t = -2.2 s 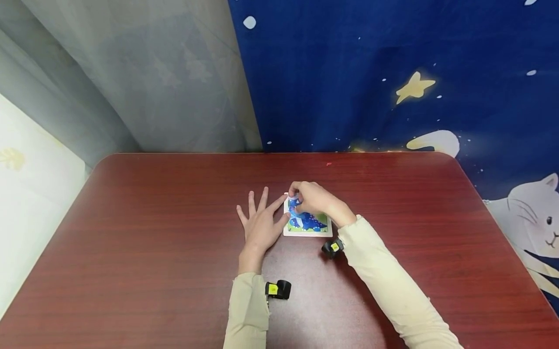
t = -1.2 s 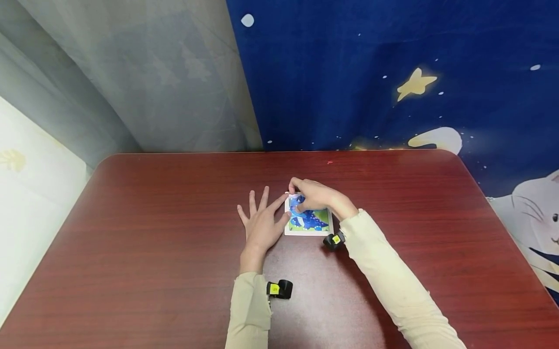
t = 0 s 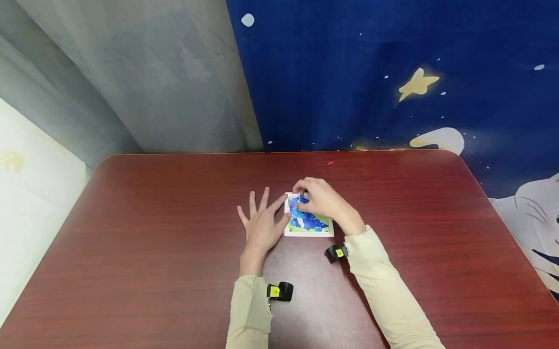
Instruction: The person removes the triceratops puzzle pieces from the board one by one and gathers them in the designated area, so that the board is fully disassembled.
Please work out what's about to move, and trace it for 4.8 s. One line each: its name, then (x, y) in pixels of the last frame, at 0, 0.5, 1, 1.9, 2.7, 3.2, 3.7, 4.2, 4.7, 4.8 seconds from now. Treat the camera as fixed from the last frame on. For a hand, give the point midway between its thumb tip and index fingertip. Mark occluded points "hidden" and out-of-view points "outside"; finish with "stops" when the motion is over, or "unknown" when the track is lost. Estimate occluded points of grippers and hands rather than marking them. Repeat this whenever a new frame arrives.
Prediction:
blue and white corner puzzle piece: (295, 200) (328, 191) (337, 196) (335, 197) hidden hidden (337, 193) stops
right hand: (291, 200) (327, 193) (336, 196) (334, 197) (315, 201) (299, 204) stops

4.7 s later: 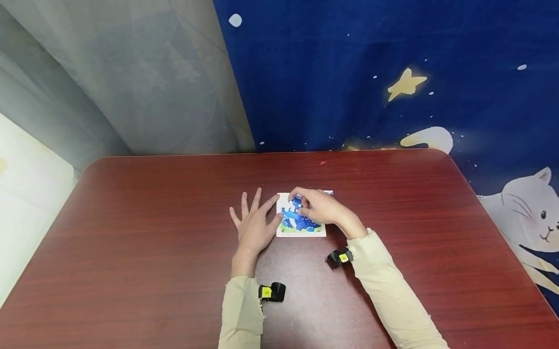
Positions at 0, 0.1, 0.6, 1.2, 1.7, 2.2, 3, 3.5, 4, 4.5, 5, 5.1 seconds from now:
blue and white edge puzzle piece: (297, 203) (298, 203) (299, 201) (298, 200) (297, 200) (298, 201) (298, 201) (299, 201) (301, 197) (320, 188) (342, 190) (343, 191)
right hand: (289, 206) (289, 206) (289, 206) (291, 202) (290, 203) (293, 202) (294, 202) (295, 202) (299, 197) (318, 190) (341, 190) (342, 191)

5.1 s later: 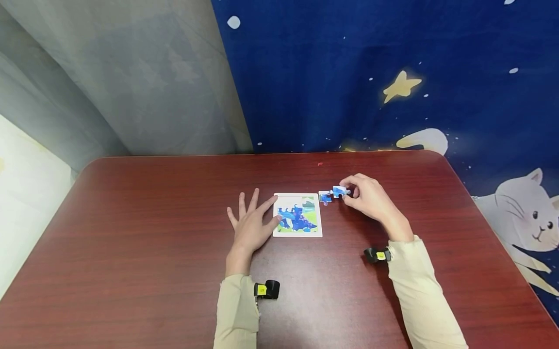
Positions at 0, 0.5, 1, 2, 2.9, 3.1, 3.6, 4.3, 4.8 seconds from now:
right hand: (339, 191) (342, 194) (341, 195) (340, 194) (341, 192) (342, 192) (332, 193) (301, 208) (300, 209)

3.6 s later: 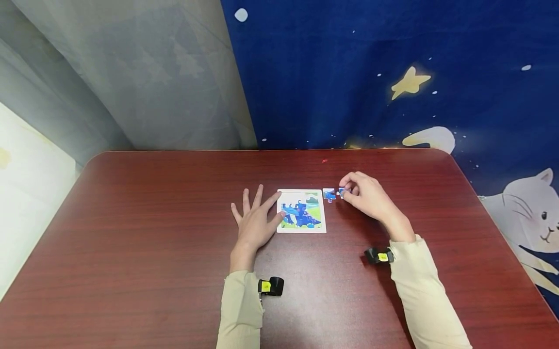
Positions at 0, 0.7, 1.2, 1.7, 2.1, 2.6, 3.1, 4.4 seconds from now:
right hand: (337, 191) (306, 205) (304, 207) (304, 207) (304, 207) (306, 201) (308, 199) (317, 195)

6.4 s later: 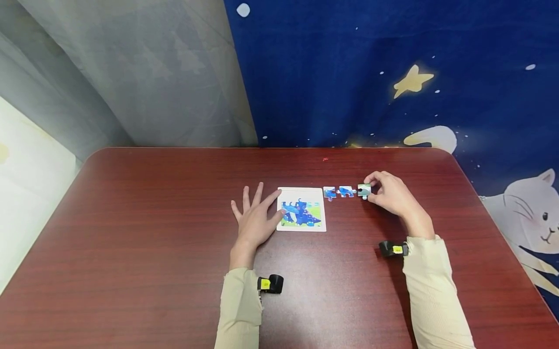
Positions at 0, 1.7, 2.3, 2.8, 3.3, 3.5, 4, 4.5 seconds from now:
right hand: (364, 189) (363, 189) (341, 186) (287, 210) stops

